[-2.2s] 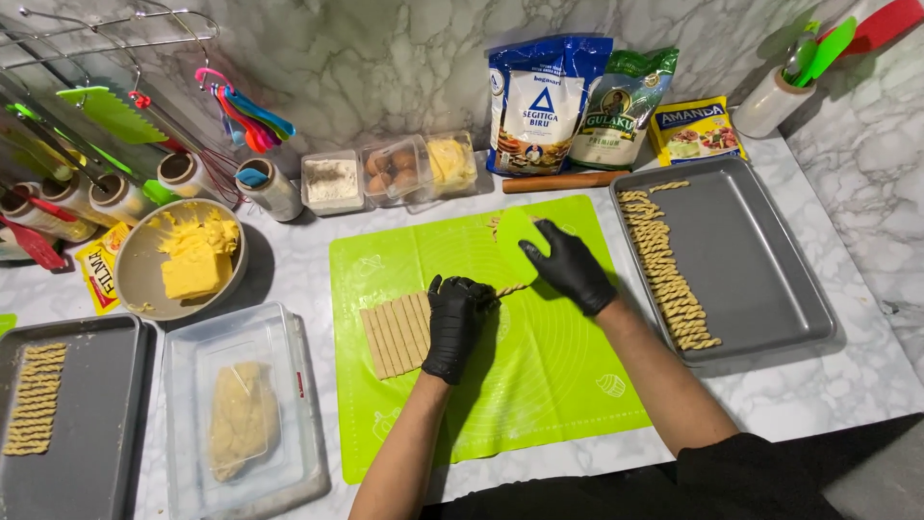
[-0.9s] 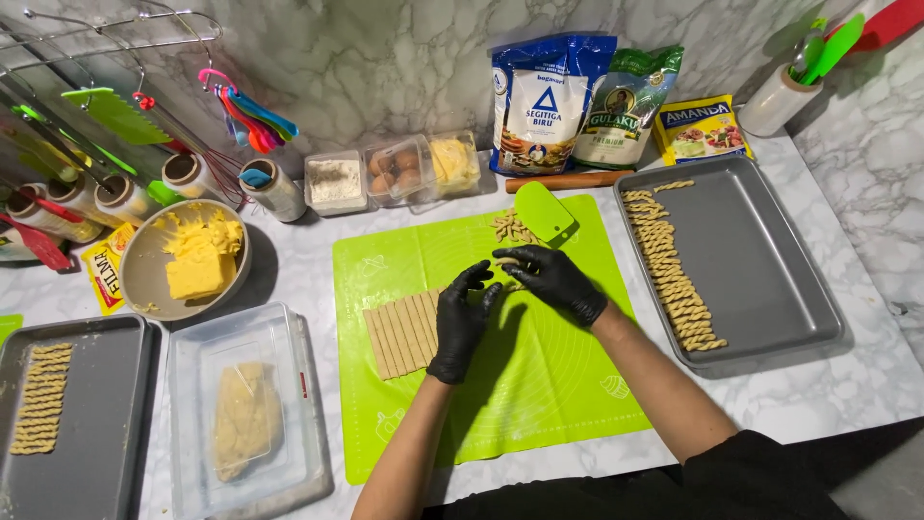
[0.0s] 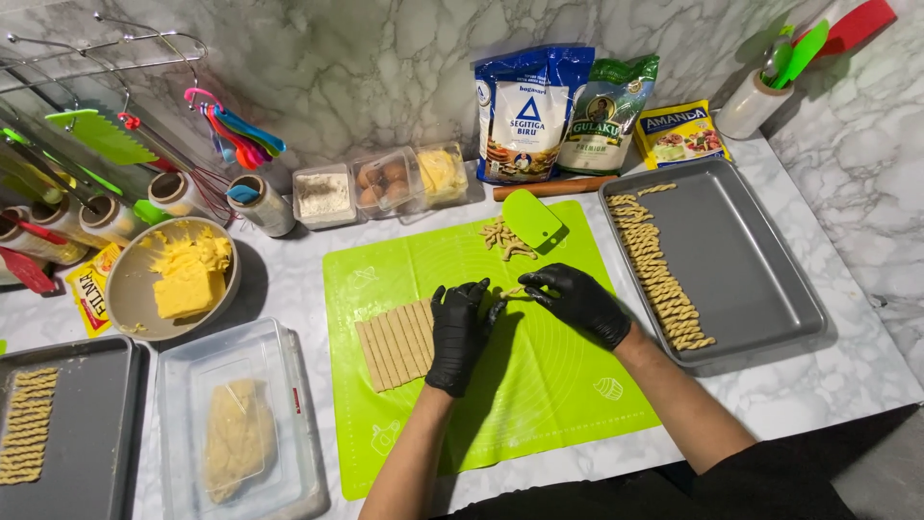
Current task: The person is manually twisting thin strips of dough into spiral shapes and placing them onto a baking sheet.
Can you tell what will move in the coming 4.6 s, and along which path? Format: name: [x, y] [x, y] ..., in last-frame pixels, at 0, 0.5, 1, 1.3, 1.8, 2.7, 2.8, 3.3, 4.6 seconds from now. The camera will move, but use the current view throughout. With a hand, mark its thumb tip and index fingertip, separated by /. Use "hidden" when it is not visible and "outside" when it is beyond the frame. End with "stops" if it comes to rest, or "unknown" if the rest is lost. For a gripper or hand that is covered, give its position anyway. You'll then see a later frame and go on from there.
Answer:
twisted dough piece: [514, 293] [655, 188] [656, 200] [650, 204] [656, 195] stops
dough strip: [429, 321] [429, 321] [429, 321] [429, 321] [429, 321] [409, 316] [418, 319] [482, 305] [487, 306]
left hand: [499, 302]/[491, 285] [403, 286]/[401, 274] [407, 290]/[405, 278] [400, 292]/[394, 275] [433, 294]/[418, 265] [454, 303]/[448, 297] [458, 311]/[456, 299] [459, 306]/[462, 301] [489, 303]/[489, 301]
right hand: [527, 293]/[524, 281] [651, 187]/[646, 175] [672, 195]/[675, 184] [654, 211]/[662, 204] [550, 249]/[549, 242] [455, 324]/[453, 288] [442, 343]/[438, 291] [518, 293]/[512, 278] [497, 303]/[499, 295]

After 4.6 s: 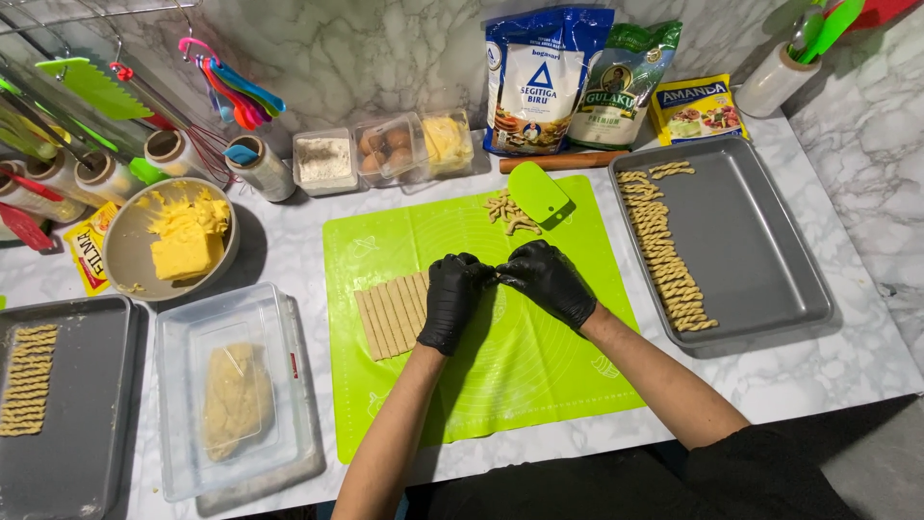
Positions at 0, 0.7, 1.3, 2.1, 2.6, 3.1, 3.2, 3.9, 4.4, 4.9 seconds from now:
left hand: [493, 277]/[493, 275] [492, 292]/[480, 257] [498, 314]/[478, 276] [485, 291]/[466, 255] [507, 310]/[492, 274] [496, 305]/[478, 268] [487, 294]/[470, 257] [484, 306]/[459, 267] [433, 268]/[440, 241] [476, 304]/[465, 269]
right hand: [501, 277]/[504, 269] [498, 293]/[491, 256] [504, 315]/[507, 272] [506, 288]/[517, 244] [508, 316]/[492, 276] [503, 307]/[499, 265] [502, 286]/[505, 245] [515, 289]/[523, 246] [546, 280]/[545, 271] [552, 309]/[545, 272]

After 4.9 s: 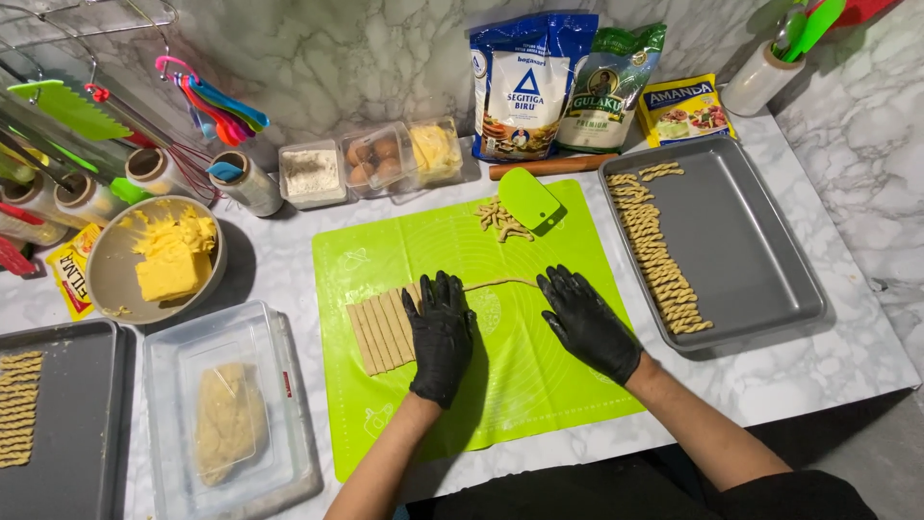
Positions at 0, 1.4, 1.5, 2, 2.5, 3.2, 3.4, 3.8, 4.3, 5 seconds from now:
dough strip: [502, 282] [509, 284] [508, 284] [506, 294] [496, 277] [476, 269] [479, 274] [488, 283] [491, 276] [502, 279]
left hand: [469, 312]/[457, 277] [450, 312]/[454, 289] [470, 322]/[456, 296] [443, 289]/[442, 280] [499, 281]/[503, 268] [456, 266]/[466, 260] [449, 262]/[473, 271] [478, 290]/[478, 266] [481, 287]/[482, 272] [483, 292]/[483, 291]
right hand: [546, 315]/[537, 278] [557, 287]/[545, 260] [554, 295]/[546, 261] [557, 305]/[557, 294] [510, 276]/[507, 262] [487, 283]/[485, 249] [502, 271]/[494, 260] [508, 260]/[501, 256] [509, 273]/[506, 266] [517, 204]/[551, 167]

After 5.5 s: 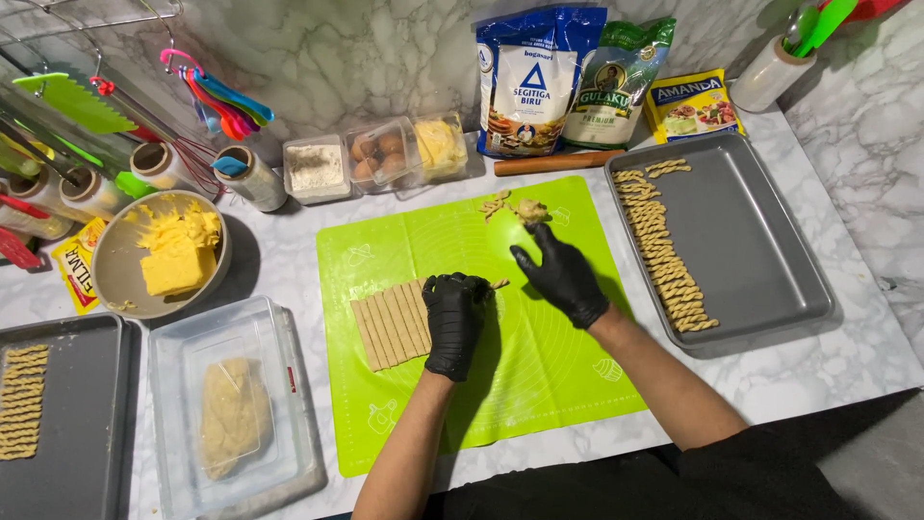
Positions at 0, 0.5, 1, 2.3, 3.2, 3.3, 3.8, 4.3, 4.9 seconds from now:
green plastic dough scraper: [510, 240] [496, 258] [528, 207] stops
dough strip: [498, 285] [496, 282] [493, 280] [654, 180] [669, 183] [667, 178] stops
dough strip: [424, 309] [424, 309] [424, 309] [424, 309] [424, 309] [424, 309] [424, 309] [424, 309] [465, 283]
left hand: [484, 297]/[484, 292] [481, 300]/[478, 292] [493, 276]/[483, 265] [473, 289]/[462, 270] [472, 292]/[461, 269] [472, 292]/[460, 268] [401, 283]/[402, 267] [436, 273]/[413, 264] [456, 279]/[456, 269]
right hand: [514, 249]/[526, 229] [486, 260]/[492, 234] [493, 279]/[489, 244] [646, 188]/[648, 171] [680, 190]/[687, 183] [678, 182]/[683, 171] [636, 196]/[635, 186] [462, 303]/[458, 293] [503, 287]/[498, 270]

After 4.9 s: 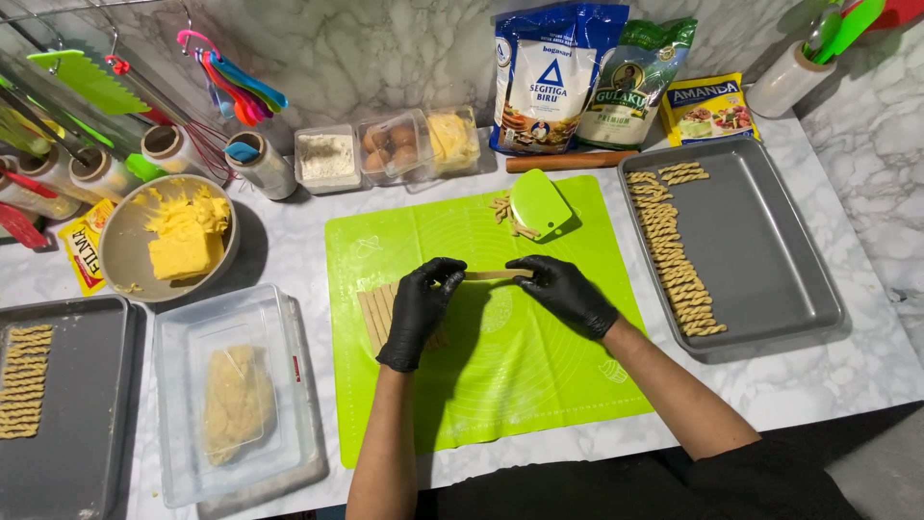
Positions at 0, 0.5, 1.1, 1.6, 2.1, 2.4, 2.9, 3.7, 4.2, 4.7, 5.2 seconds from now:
dough strip: [489, 274] [503, 279] [522, 280] [511, 296] [502, 302] [505, 287] [509, 296] [520, 306] [522, 296] [527, 298] [530, 299]
left hand: [465, 273]/[466, 264] [456, 284]/[457, 267] [486, 282]/[476, 257] [523, 324]/[496, 287] [515, 324]/[489, 290] [496, 296]/[476, 262] [505, 301]/[490, 262] [516, 335]/[498, 296] [515, 324]/[512, 286] [519, 329]/[511, 289] [530, 329]/[513, 285]
right hand: [512, 284]/[508, 266] [518, 284]/[518, 271] [522, 278]/[517, 262] [520, 320]/[511, 281] [522, 332]/[518, 288] [519, 293]/[519, 251] [509, 303]/[502, 260] [517, 336]/[518, 288] [520, 325]/[510, 286] [519, 324]/[510, 284] [531, 328]/[524, 288]

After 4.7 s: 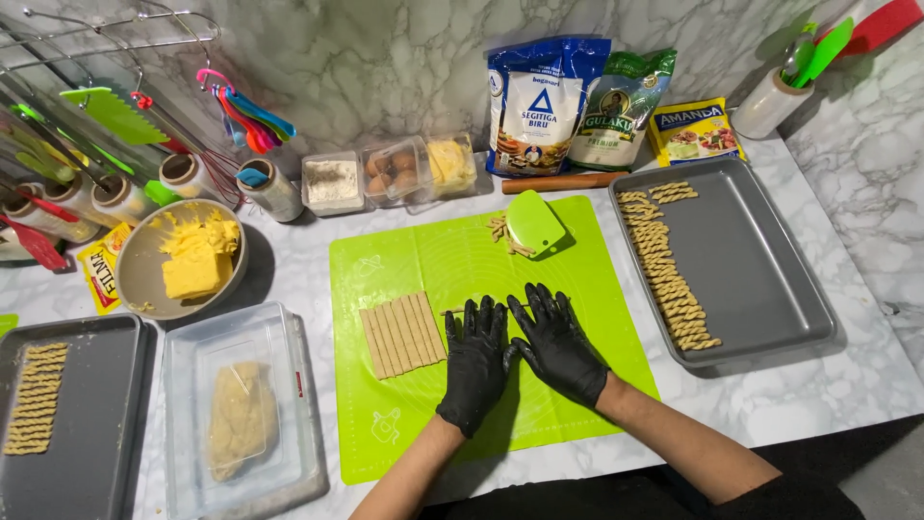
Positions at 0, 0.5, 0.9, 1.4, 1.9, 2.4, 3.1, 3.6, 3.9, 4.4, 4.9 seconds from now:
dough strip: [510, 306] [515, 307] [507, 293] [502, 302] [518, 289] [509, 300] [514, 301] [498, 279] [492, 281] [472, 278] [485, 275]
left hand: [515, 345]/[507, 305] [526, 344]/[509, 301] [503, 336]/[474, 296] [440, 300]/[448, 279] [480, 334]/[468, 307] [451, 308]/[459, 287] [444, 310]/[441, 298] [492, 265]/[498, 256] [493, 274]/[494, 262] [452, 265]/[455, 262] [469, 285]/[464, 276]
right hand: [515, 339]/[506, 300] [527, 343]/[519, 304] [532, 307]/[534, 268] [559, 318]/[556, 309] [562, 309]/[560, 275] [566, 307]/[562, 296] [573, 316]/[571, 308] [517, 262]/[516, 249] [495, 269]/[496, 240] [479, 303]/[474, 271] [501, 280]/[495, 264]

